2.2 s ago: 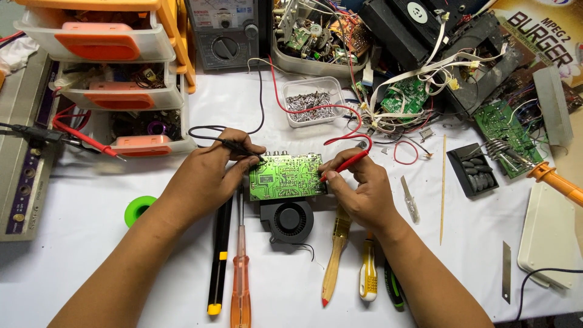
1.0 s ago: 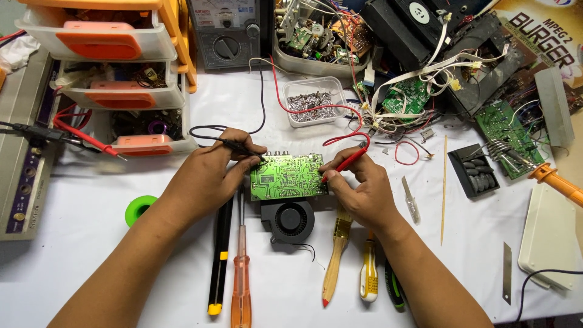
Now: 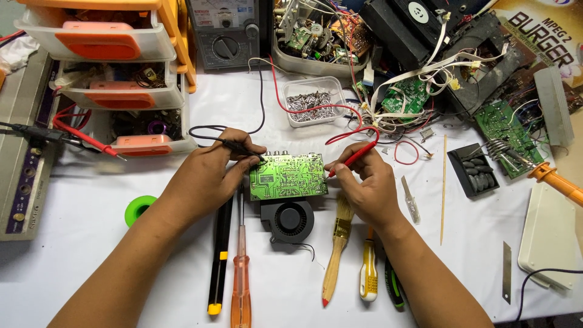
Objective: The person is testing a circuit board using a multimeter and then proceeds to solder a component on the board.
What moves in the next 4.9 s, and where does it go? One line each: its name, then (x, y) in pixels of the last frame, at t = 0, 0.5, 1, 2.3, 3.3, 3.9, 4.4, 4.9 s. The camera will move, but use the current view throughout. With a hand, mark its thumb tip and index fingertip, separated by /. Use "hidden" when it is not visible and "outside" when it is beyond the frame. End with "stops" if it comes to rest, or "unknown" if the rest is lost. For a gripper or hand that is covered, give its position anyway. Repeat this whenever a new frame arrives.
red multimeter probe: (352, 159) (352, 158) (351, 159) (351, 159) (332, 162) stops
right hand: (337, 165)/(341, 162) (336, 164)/(341, 161) (336, 166)/(340, 162) (336, 166)/(340, 162) (319, 170)/(322, 160) stops

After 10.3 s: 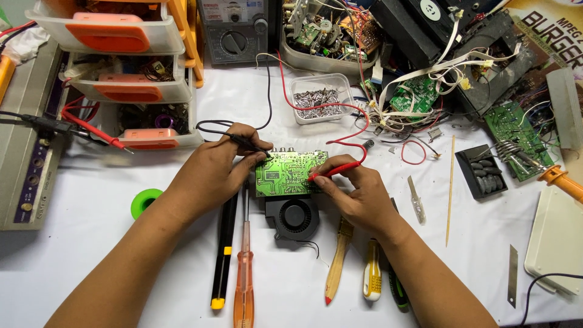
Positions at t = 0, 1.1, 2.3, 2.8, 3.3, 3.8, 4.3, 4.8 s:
red multimeter probe: (335, 170) (341, 170) (340, 168) (340, 169) (340, 169) (341, 168) (356, 152) (351, 152)
right hand: (318, 179)/(320, 171) (325, 177)/(328, 172) (325, 176)/(326, 171) (324, 177)/(326, 171) (324, 177)/(326, 172) (325, 175)/(327, 170) (342, 155)/(345, 148) (338, 156)/(340, 150)

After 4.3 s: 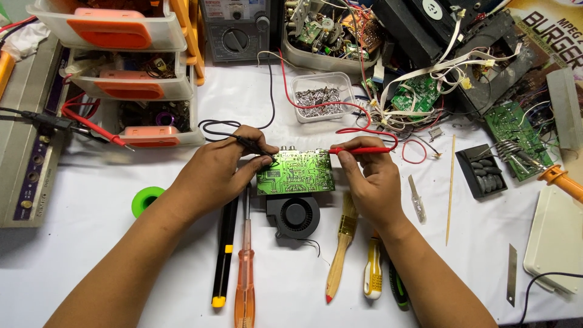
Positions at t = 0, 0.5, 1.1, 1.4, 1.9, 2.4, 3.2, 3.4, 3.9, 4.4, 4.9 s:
red multimeter probe: (358, 150) (353, 151) (351, 152) (352, 152) (354, 151) (354, 151) (354, 151) (355, 151) (358, 149) (402, 129) (321, 83)
black multimeter probe: (253, 147) (253, 147) (253, 146) (254, 146) (253, 147) (253, 146) (252, 145) (251, 145) (237, 131) (229, 120) (233, 116)
left hand: (268, 160)/(264, 148) (268, 159)/(264, 148) (267, 159)/(263, 147) (268, 160)/(264, 149) (267, 160)/(263, 148) (267, 160)/(263, 148) (267, 159)/(262, 148) (267, 159)/(262, 147) (257, 143)/(243, 119) (233, 129)/(237, 111) (231, 131)/(220, 101)
right hand: (343, 153)/(347, 147) (339, 155)/(341, 148) (341, 156)/(343, 149) (340, 156)/(343, 150) (342, 157)/(343, 151) (343, 156)/(344, 152) (342, 155)/(343, 152) (342, 155)/(342, 151) (348, 152)/(349, 146) (383, 138)/(384, 112) (328, 107)/(323, 85)

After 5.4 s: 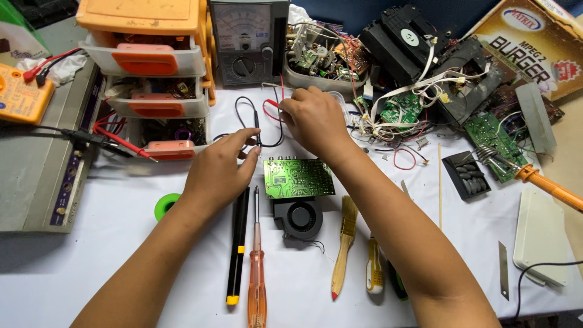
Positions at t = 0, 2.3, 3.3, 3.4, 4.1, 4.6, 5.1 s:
red multimeter probe: (277, 105) (289, 107) stops
orange soldering iron: (537, 179) outside (469, 76) (445, 97) (397, 144) (377, 158) (370, 162)
green solder spool: (166, 206) (166, 206) (177, 214) (180, 214) (240, 144) (242, 147) (251, 148)
left hand: (255, 151)/(258, 132) (243, 131)/(246, 115) (179, 233)/(180, 191) (174, 232)/(183, 194) (251, 151)/(239, 115) (250, 153)/(241, 129) (257, 155)/(252, 126)
right hand: (288, 114)/(288, 112) outside (485, 66)/(463, 68) (453, 87)/(440, 89) (402, 138)/(391, 138) (376, 150)/(374, 150) (371, 154)/(366, 156)

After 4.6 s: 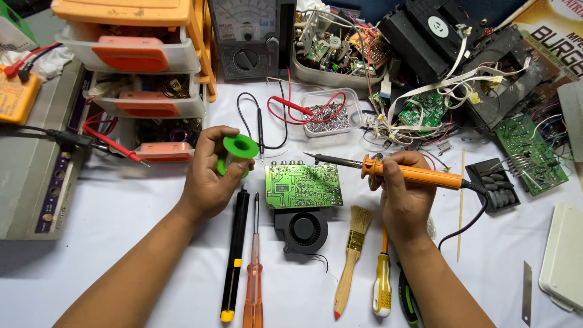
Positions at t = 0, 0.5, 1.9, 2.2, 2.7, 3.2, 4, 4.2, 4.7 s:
orange soldering iron: (390, 170) (382, 175) (378, 173) stops
green solder spool: (237, 154) (247, 155) (250, 155) (251, 155) (251, 155) (251, 154) (248, 152) stops
left hand: (247, 161)/(237, 133) (255, 163)/(249, 130) (255, 162)/(251, 129) (255, 162)/(251, 129) (255, 163)/(251, 130) (257, 161)/(252, 129) (252, 158)/(248, 126) stops
right hand: (390, 160)/(387, 160) (384, 165)/(377, 165) (377, 164)/(368, 165) stops

